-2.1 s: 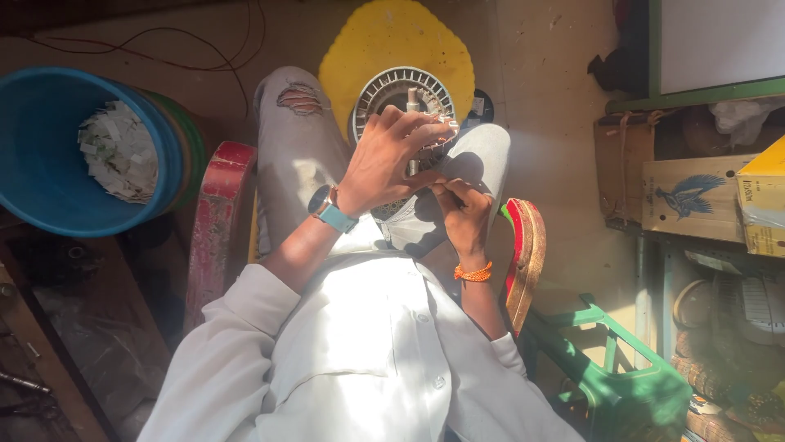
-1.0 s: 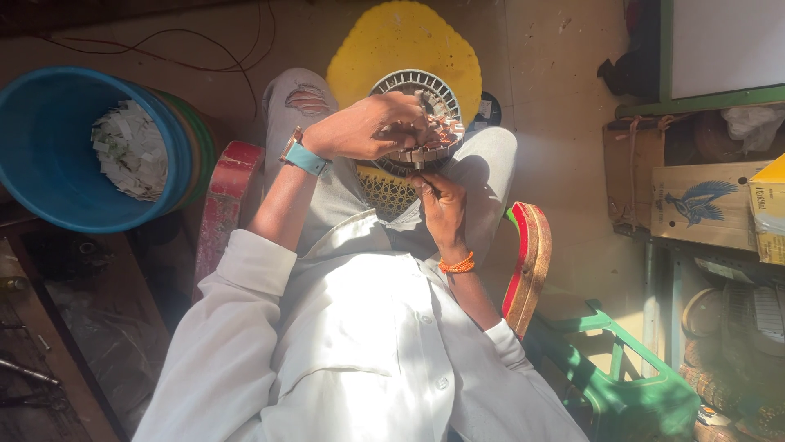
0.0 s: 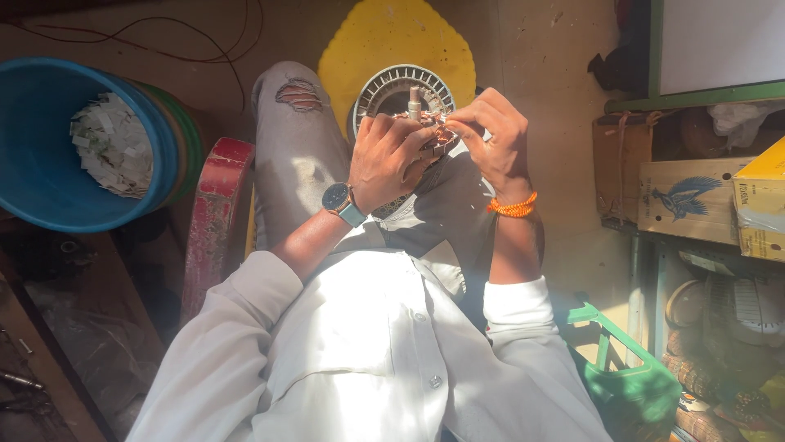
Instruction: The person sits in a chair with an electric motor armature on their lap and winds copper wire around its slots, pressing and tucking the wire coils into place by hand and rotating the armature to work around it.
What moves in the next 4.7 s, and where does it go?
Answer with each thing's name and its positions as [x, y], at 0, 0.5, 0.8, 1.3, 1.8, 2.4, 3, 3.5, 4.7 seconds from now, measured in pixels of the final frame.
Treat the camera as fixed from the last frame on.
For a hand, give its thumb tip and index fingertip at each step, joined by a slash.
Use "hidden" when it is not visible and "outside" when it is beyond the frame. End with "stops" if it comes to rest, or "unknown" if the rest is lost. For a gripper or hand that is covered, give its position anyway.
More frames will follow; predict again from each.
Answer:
motor armature with copper windings: [417, 133] [386, 113] [427, 189] [415, 187] [409, 183] [395, 171] [416, 177] stops
thin copper wire: [444, 122] [391, 102] [421, 210] [418, 221] [444, 188] [398, 155] [420, 212] [459, 189] [415, 203]
left hand: [430, 158]/[434, 128] [397, 121]/[399, 48] [412, 194]/[435, 144] [423, 216]/[436, 186] [405, 200]/[418, 184] [402, 178]/[393, 142] [413, 189]/[424, 159] [430, 198]/[428, 178] [403, 183]/[418, 140]
right hand: [445, 123]/[454, 118] [396, 107]/[404, 103] [421, 216]/[426, 216] [427, 223]/[416, 229] [451, 190]/[456, 188] [402, 157]/[413, 155] [428, 212]/[421, 215] [462, 189]/[468, 189] [416, 206]/[421, 211]

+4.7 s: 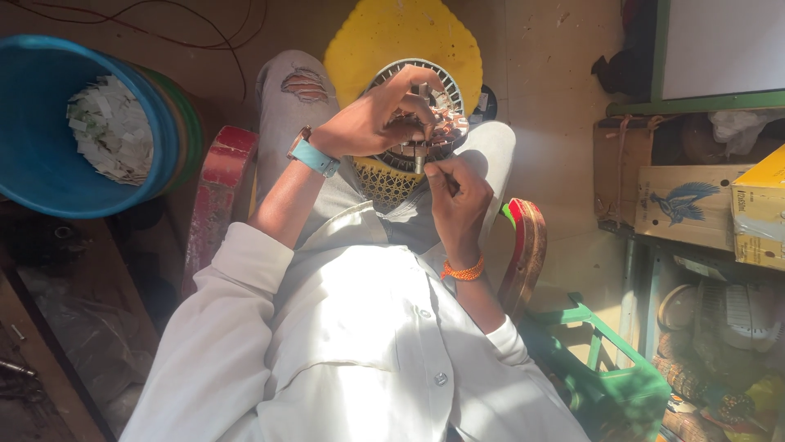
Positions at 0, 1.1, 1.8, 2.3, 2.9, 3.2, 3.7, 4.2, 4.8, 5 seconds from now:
thin copper wire: [427, 163] [452, 123] [481, 138] [447, 112] [423, 117] [425, 156] [418, 189] [451, 178] [448, 131] [443, 132]
left hand: [414, 139]/[435, 86] [439, 156]/[433, 134] [446, 154]/[438, 131] [445, 158]/[441, 135] [435, 138]/[438, 49] [417, 145]/[440, 67] [419, 135]/[439, 102] [443, 169]/[439, 131] [446, 160]/[443, 132] [441, 175]/[437, 132]
right hand: [428, 166]/[432, 173] [456, 125]/[461, 120] [486, 141]/[490, 136] [456, 115]/[455, 108] [430, 116]/[436, 114] [430, 162]/[438, 162] [420, 191]/[420, 200] [458, 178]/[456, 180] [452, 134]/[458, 130] [446, 134]/[457, 131]

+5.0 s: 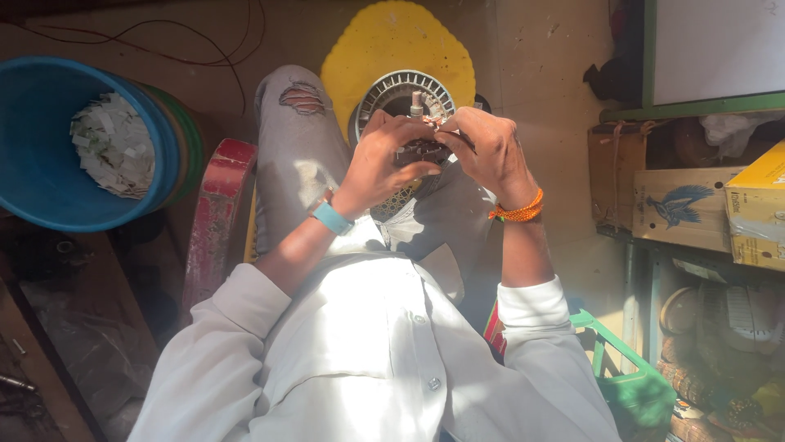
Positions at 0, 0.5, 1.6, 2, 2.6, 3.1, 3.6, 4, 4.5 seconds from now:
thin copper wire: [435, 131] [419, 141] [433, 170] [464, 146] [434, 126] [418, 133] [415, 176] [412, 177] [429, 182]
left hand: [434, 173]/[430, 131] [423, 150]/[450, 69] [425, 174]/[431, 130] [435, 159]/[433, 140] [433, 151]/[420, 119] [425, 152]/[440, 69] [406, 151]/[444, 97] [415, 152]/[429, 140] [428, 170]/[427, 133]
right hand: [438, 134]/[449, 130] [424, 140]/[431, 142] [438, 170]/[435, 174] [471, 149]/[474, 146] [439, 126]/[443, 119] [423, 134]/[432, 132] [418, 180]/[419, 182] [412, 180]/[407, 180] [435, 181]/[425, 182]

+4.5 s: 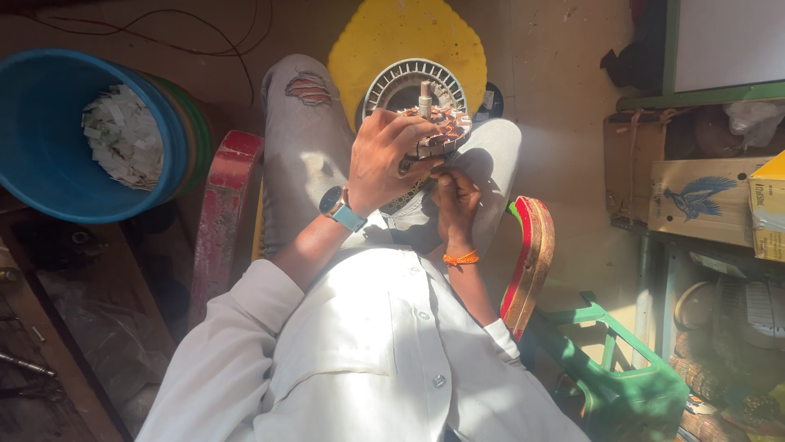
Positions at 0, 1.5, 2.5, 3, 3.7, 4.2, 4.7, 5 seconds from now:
motor armature with copper windings: [428, 129] [422, 130] [427, 124] [435, 117] [432, 117] [435, 114] [434, 121] [434, 121]
thin copper wire: [438, 174] [429, 125] [430, 154] [417, 151] [428, 146] [417, 161] [449, 165] [456, 163]
left hand: [437, 163]/[436, 125] [431, 137]/[445, 119] [424, 132]/[432, 127] [443, 123]/[461, 62] [450, 136]/[466, 114] [446, 133]/[462, 104] [449, 132]/[463, 102] [425, 169]/[448, 108]
right hand: [444, 174]/[433, 175] [426, 127]/[449, 127] [428, 154]/[432, 160] [418, 151]/[418, 158] [430, 150]/[426, 168] [419, 160]/[406, 171] [459, 160]/[446, 172] [465, 162]/[454, 168]

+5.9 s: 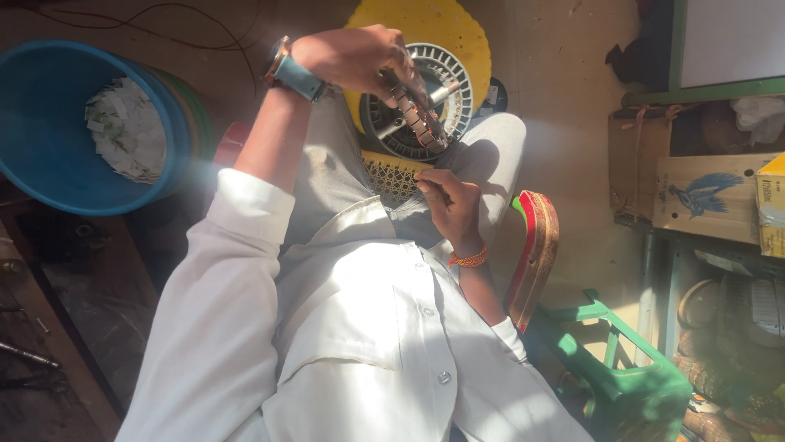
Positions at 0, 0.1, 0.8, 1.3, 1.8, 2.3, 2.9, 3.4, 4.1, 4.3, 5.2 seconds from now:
motor armature with copper windings: [417, 113] [419, 110] [409, 93] [403, 96] [434, 79] [430, 64] [432, 75] [435, 71] [428, 70] stops
thin copper wire: [416, 176] [413, 171] [420, 137] [419, 124] [435, 94] [428, 80] [481, 56] [444, 25] [436, 25] [454, 15] [443, 53]
left hand: [392, 111]/[423, 91] [394, 102]/[431, 90] [379, 149]/[367, 111] [418, 136]/[381, 74] [412, 100]/[452, 8] [413, 29]/outside [442, 56]/[440, 33] [439, 56]/[433, 33] [433, 31]/outside [430, 23]/outside [424, 39]/outside
right hand: [422, 182]/[423, 176] [420, 178]/[417, 172] [421, 145]/[422, 141] [426, 124]/[424, 124] [446, 98]/[438, 102] [437, 79]/[431, 84] [489, 57]/[487, 58] [454, 25]/[452, 24] [445, 24]/[445, 19] [465, 17]/[474, 19] [454, 58]/[453, 54]

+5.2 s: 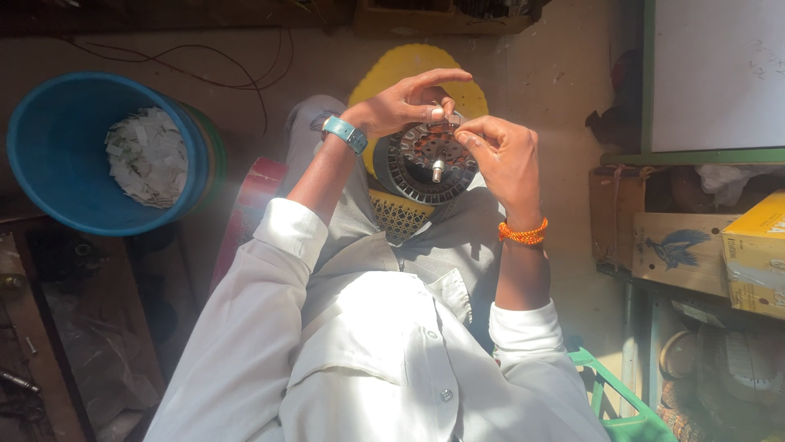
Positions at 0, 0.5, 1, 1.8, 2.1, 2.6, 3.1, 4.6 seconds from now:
thin copper wire: [455, 131] [459, 149] [437, 148] [482, 134] [476, 113] [453, 103] [447, 108] [444, 155]
left hand: [440, 120]/[469, 76] [451, 143]/[461, 99] [438, 116]/[443, 93] [459, 128]/[454, 109] [460, 129]/[455, 109] [444, 85]/[454, 72] [438, 116]/[458, 59] [450, 130]/[456, 114]
right hand: [464, 136]/[463, 133] [466, 153]/[464, 152] [440, 153]/[438, 146] [487, 136]/[486, 139] [484, 112]/[486, 114] [454, 102]/[468, 97] [452, 101]/[454, 104] [448, 157]/[449, 167]

